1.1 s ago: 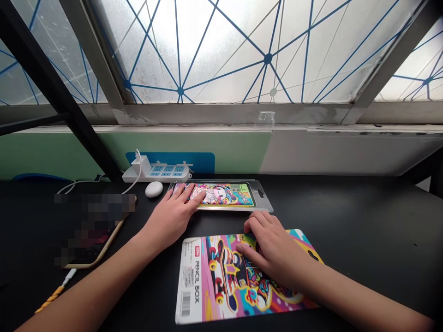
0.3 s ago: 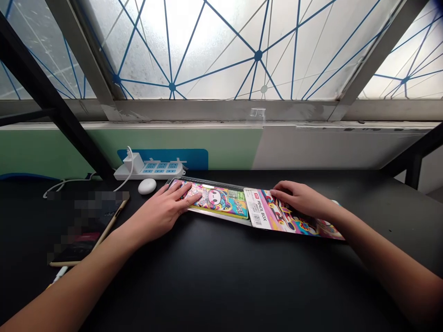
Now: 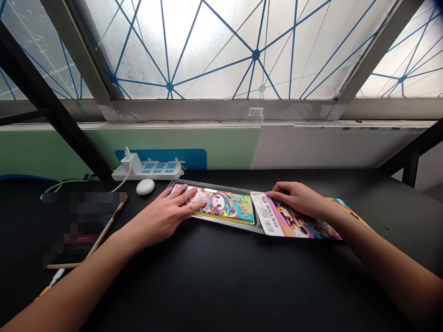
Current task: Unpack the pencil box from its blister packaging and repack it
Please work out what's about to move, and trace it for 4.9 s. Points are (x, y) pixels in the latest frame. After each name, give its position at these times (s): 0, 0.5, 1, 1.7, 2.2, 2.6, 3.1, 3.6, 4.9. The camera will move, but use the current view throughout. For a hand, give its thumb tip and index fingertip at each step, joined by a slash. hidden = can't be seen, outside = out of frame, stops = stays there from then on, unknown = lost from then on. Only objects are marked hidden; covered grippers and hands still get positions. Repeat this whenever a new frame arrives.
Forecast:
colorful printed backing card: (307, 217) (307, 216) (299, 222) (291, 225) (251, 218) (219, 213) (230, 213) (228, 218) (226, 218)
pencil box in clear blister tray: (215, 204) (214, 203) (221, 214) (211, 212) (185, 210) hidden hidden hidden (219, 206)
left hand: (186, 211)/(208, 202) (186, 210)/(207, 201) (207, 233)/(219, 208) (143, 177)/(170, 166) (140, 175)/(168, 167) (139, 174)/(166, 167) (176, 191)/(172, 177) (176, 189)/(171, 178) (176, 214)/(188, 190)
right hand: (265, 195)/(273, 202) (267, 192)/(276, 199) (261, 197)/(270, 203) (256, 210)/(248, 182) (214, 208)/(208, 179) (181, 206)/(180, 178) (257, 186)/(255, 191) (253, 192)/(257, 199) (259, 217)/(272, 215)

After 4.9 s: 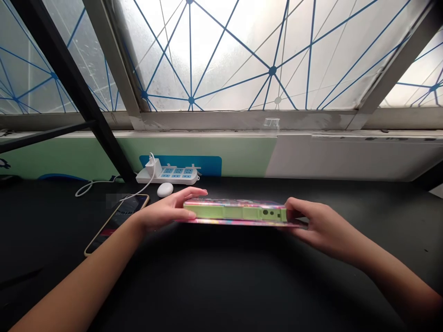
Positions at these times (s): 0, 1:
colorful printed backing card: (244, 223) (248, 213)
left hand: (198, 216)/(208, 194) (213, 230)/(224, 197)
right hand: (277, 225)/(291, 223) (273, 210)/(278, 186)

